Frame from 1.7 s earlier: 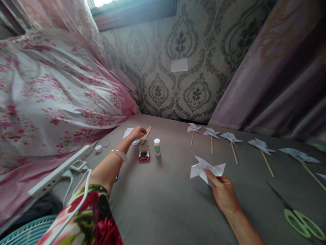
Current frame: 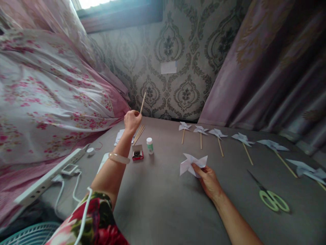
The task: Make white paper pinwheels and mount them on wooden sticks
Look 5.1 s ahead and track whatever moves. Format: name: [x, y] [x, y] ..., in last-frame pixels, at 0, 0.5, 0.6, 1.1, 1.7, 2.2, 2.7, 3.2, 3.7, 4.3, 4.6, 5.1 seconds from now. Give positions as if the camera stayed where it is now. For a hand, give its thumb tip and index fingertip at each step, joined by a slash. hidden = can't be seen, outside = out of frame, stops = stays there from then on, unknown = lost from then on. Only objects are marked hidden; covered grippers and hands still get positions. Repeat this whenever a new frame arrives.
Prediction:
white paper pinwheel: [193, 164] [202, 160] [205, 159] [208, 160] [214, 157] [219, 147] [214, 151] stops
wooden stick: [142, 108] [176, 148] [178, 151] [183, 156] [186, 158] [186, 160] [192, 164] [193, 166] stops
left hand: [141, 115]/[141, 115] [179, 152]/[176, 152] [181, 156]/[177, 156] [184, 162]/[182, 163] [186, 166]/[183, 164] [185, 167]/[183, 165] [190, 171]/[189, 170] [192, 174]/[190, 172] stops
right hand: [193, 165]/[192, 163] [202, 162]/[202, 160] [205, 161]/[205, 160] [207, 161]/[207, 160] [213, 158]/[212, 158] [217, 148]/[214, 146] [212, 153]/[210, 153] [210, 154]/[210, 155] stops

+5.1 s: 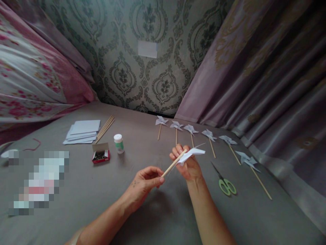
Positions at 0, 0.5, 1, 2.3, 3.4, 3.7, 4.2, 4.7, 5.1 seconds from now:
white paper pinwheel: [191, 154] [191, 154] [191, 154] [176, 145] [172, 145] [172, 144] [176, 165] [175, 163] [174, 162]
wooden stick: [169, 169] [169, 169] [169, 168] [162, 168] [159, 168] [159, 167] [160, 175] [141, 185] [142, 183]
left hand: [165, 180]/[163, 176] [166, 180]/[163, 176] [165, 180]/[163, 176] [163, 177]/[160, 172] [162, 174]/[159, 169] [161, 173]/[159, 168] [157, 179]/[160, 179] [172, 167]/[169, 164] [170, 168]/[169, 166]
right hand: [185, 155]/[185, 155] [185, 155]/[185, 155] [184, 155]/[185, 155] [177, 147]/[177, 145] [187, 141]/[182, 140] [186, 145]/[183, 138] [189, 153]/[186, 152] [184, 166]/[180, 162] [182, 168]/[180, 163]

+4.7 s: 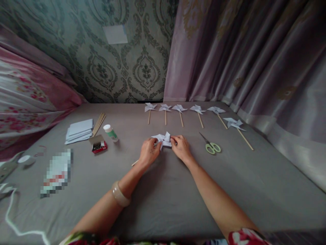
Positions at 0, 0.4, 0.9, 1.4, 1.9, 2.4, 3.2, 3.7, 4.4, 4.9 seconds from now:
wooden stick: [137, 162] [137, 161] [138, 161] hidden hidden hidden [149, 152] [150, 151] [154, 147] [153, 148]
left hand: [160, 143]/[159, 142] [159, 144]/[159, 143] [159, 144]/[161, 145] [158, 139]/[159, 141] [159, 139]/[161, 134] [158, 139]/[162, 135] [157, 139]/[163, 137] [159, 138]/[162, 137] [151, 148]/[151, 147] [151, 150]/[152, 150]
right hand: [171, 140]/[169, 138] [171, 142]/[169, 139] [170, 143]/[168, 140] [170, 144]/[168, 138] [167, 145]/[169, 140] [167, 143]/[169, 140] [167, 143]/[169, 143] [168, 141]/[169, 142] [168, 142]/[168, 142] [165, 142]/[166, 142]

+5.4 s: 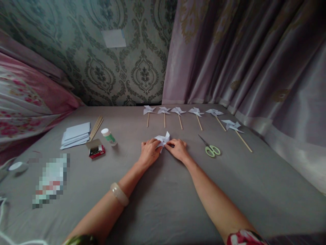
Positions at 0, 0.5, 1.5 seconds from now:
left hand: [161, 146]/[162, 143] [161, 146]/[160, 142] [139, 161]/[141, 163]
right hand: [165, 144]/[165, 145] [165, 144]/[166, 145] [178, 137]/[175, 138]

